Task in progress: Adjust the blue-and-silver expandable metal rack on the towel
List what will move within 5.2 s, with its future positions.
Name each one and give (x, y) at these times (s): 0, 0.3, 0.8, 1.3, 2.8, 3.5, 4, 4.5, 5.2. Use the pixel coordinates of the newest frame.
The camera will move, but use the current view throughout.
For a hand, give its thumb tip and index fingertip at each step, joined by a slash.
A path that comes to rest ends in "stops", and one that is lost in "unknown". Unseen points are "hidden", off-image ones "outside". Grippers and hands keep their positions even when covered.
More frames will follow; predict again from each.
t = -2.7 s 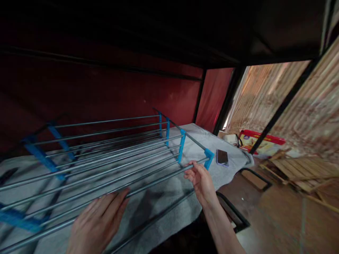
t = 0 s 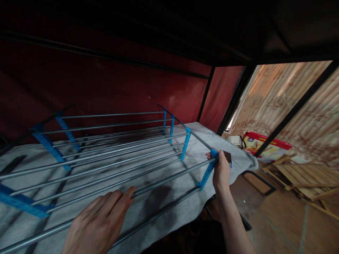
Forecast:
blue-and-silver metal rack: (122, 157) (122, 158) (121, 156) (122, 157) (122, 165) (122, 163) (118, 162) (122, 162) (119, 173)
silver metal rod: (132, 193) (133, 194) (133, 195) (133, 196) (124, 201) (131, 204) (126, 201) (127, 202) (135, 203)
left hand: (124, 206)/(135, 191) (122, 206)/(134, 192) (125, 205)/(134, 193) (124, 206)/(134, 194) (134, 203)/(136, 192) (134, 208)/(140, 195) (132, 206)/(141, 194) (133, 204)/(141, 193) (133, 212)/(141, 199)
right hand: (222, 152)/(211, 151) (222, 151)/(210, 158) (221, 152)/(210, 156) (220, 152)/(209, 155) (221, 153)/(209, 151) (220, 153)/(208, 151) (221, 152)/(208, 156) (220, 152)/(207, 155) (173, 203)/(166, 185)

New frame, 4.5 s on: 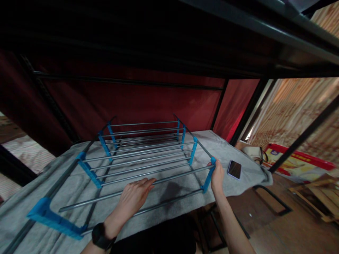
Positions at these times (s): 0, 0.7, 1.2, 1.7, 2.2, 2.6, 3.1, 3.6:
blue-and-silver metal rack: (146, 159) (144, 165) stops
silver metal rod: (147, 185) (154, 184) (152, 181) (157, 180) (157, 181) (156, 183) stops
left hand: (151, 186)/(156, 181) (151, 190)/(156, 185) (118, 203)/(126, 191) (44, 201)/(61, 195) (46, 198)/(64, 191) (42, 198)/(63, 192) stops
right hand: (218, 161)/(209, 162) (175, 190)/(171, 178) (168, 182)/(162, 177) (169, 183)/(163, 179) stops

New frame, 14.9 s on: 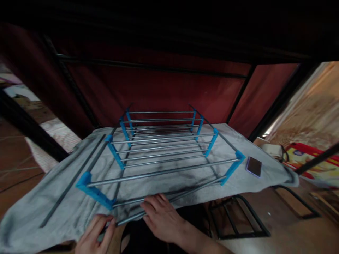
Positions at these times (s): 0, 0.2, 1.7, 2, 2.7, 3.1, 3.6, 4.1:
silver metal rod: (169, 200) (171, 199) (170, 188) (172, 191) (174, 189) stops
left hand: (114, 221)/(114, 223) (95, 214)/(100, 215) (96, 181)/(104, 193) (99, 187)/(112, 196) unknown
right hand: (145, 220)/(140, 210) (144, 214)/(133, 212) (138, 199)/(139, 197) (138, 200)/(139, 199) (120, 206)/(112, 201) (116, 206)/(111, 201) (111, 207)/(112, 204) (113, 202)/(115, 200)

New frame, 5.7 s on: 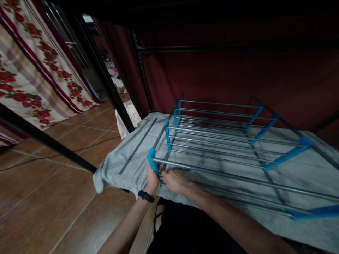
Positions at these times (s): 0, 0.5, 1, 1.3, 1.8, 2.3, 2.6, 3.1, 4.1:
right hand: (161, 179)/(162, 177) (162, 179)/(163, 178) (163, 180)/(165, 175) (193, 202)/(185, 194) (202, 194)/(198, 188) stops

